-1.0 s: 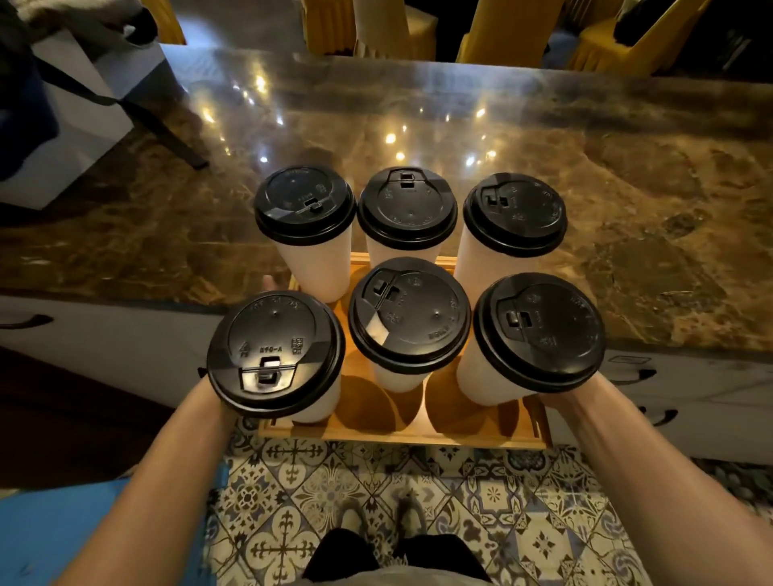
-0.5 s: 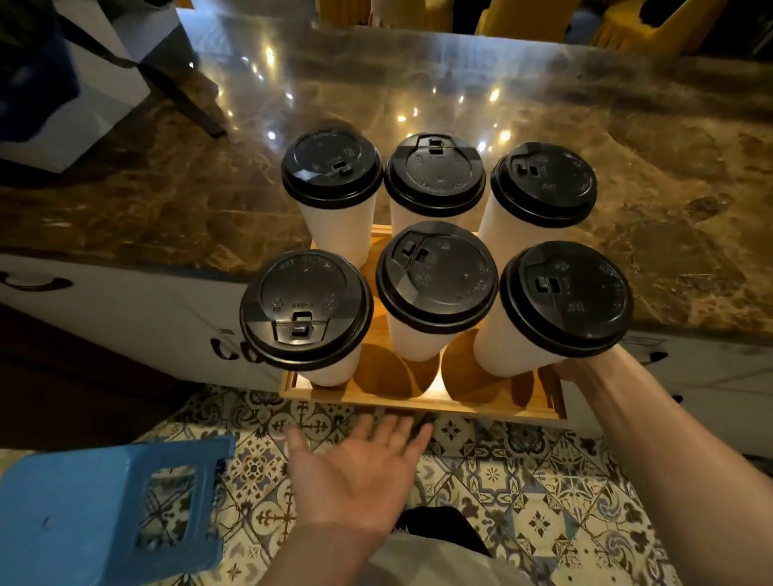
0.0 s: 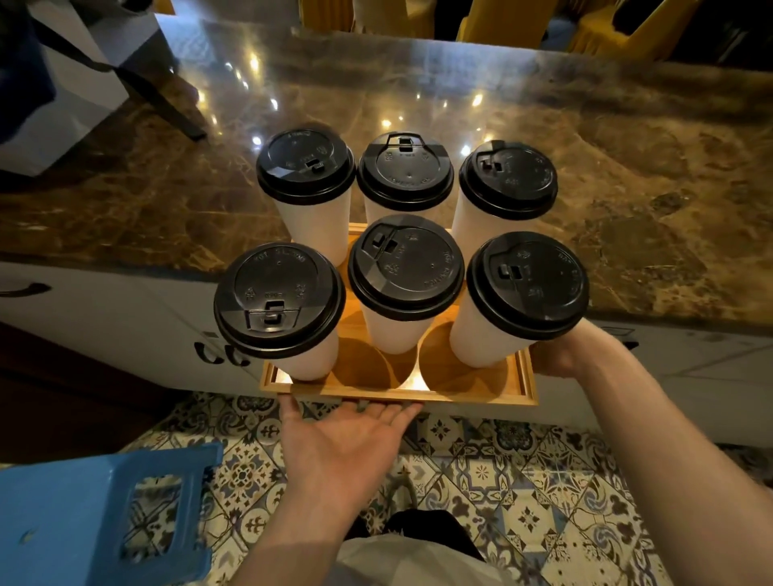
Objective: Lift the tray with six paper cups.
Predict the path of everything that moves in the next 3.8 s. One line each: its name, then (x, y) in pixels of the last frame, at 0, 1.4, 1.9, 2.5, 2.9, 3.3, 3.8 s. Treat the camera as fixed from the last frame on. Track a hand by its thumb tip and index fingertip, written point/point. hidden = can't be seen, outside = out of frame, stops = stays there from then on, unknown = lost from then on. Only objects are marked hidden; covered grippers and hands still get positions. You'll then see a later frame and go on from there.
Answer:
wooden tray with six lidded paper cups: (402, 309) (402, 267) (396, 224) (396, 201) (398, 182) (401, 162) (401, 137)
left hand: (298, 381)/(370, 399) (327, 331)/(376, 335) (317, 268)/(359, 288) (306, 232)/(343, 247) (302, 212)/(343, 231) (312, 189)/(345, 220) (313, 165)/(348, 202)
right hand: (515, 290)/(494, 322) (493, 340)/(452, 352) (475, 278)/(439, 308) (466, 228)/(455, 257) (469, 204)/(445, 246) (465, 192)/(452, 222) (466, 178)/(447, 201)

